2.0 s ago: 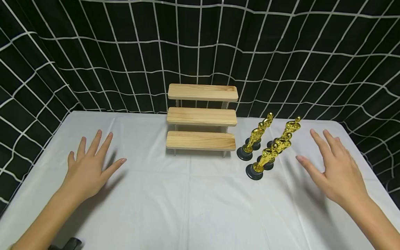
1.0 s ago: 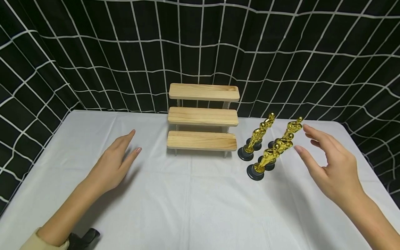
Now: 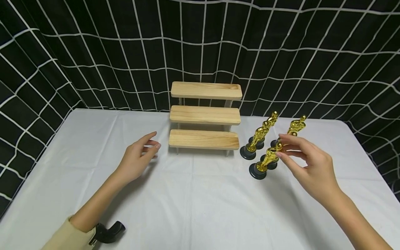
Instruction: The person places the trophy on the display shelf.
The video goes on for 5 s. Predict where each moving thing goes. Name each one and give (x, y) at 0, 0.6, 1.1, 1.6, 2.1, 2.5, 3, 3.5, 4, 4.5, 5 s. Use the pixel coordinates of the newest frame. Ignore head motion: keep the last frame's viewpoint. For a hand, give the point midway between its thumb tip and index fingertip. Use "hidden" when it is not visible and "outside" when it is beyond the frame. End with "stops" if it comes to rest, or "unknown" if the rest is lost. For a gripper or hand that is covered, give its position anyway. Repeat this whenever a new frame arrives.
gold trophy with black base: (267, 160) (267, 160) (267, 160) (266, 159) (261, 152) (256, 146) (251, 137) (245, 126) (237, 116) (226, 102) (218, 86)
left hand: (170, 138) (178, 136) (180, 136) stops
right hand: (281, 144) (278, 147) (276, 147) (276, 145) (271, 139) (266, 133) (262, 124) (257, 114) (249, 102) (238, 87) (228, 71)

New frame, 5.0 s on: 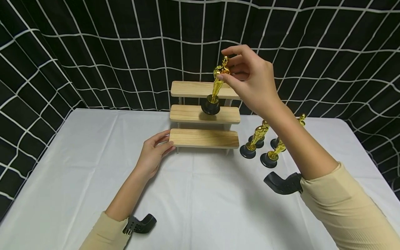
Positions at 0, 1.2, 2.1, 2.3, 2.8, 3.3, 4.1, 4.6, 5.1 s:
gold trophy with black base: (217, 85) (198, 64) (194, 64) stops
right hand: (228, 71) (207, 49) (201, 49) (200, 48) (205, 50) (213, 58) (221, 74) (226, 83) (238, 95)

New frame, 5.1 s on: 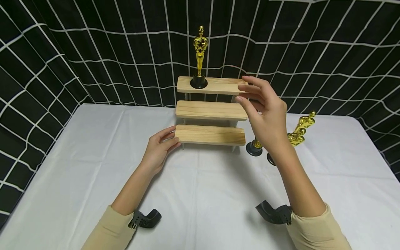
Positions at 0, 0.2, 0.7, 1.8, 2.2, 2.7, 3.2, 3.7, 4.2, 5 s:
right hand: (245, 92) (251, 96) (265, 104) (295, 113) (298, 115) (299, 123) (297, 133) stops

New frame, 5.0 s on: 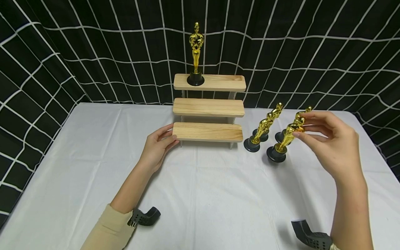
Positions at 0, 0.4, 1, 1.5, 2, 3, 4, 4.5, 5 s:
gold trophy with black base: (284, 140) (283, 139) (271, 140) (260, 138) (251, 131) (243, 101) (240, 71) (237, 61) (233, 57)

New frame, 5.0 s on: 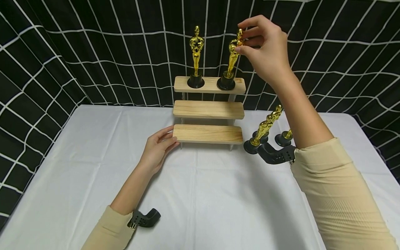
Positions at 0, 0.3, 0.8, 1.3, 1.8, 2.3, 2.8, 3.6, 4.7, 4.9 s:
right hand: (243, 45) (242, 45) (241, 44) (246, 47) (253, 58) (257, 66) (259, 79) (267, 99) (270, 117) (269, 120)

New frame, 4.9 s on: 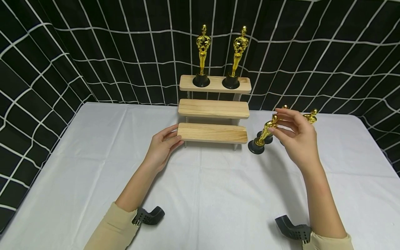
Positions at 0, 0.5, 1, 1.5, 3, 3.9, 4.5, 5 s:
gold trophy with black base: (266, 133) (265, 133) (265, 133) (265, 132) (268, 118) (267, 105) (257, 99) (243, 94)
right hand: (275, 121) (274, 122) (274, 122) (274, 120) (278, 105) (278, 90) (268, 83) (254, 79)

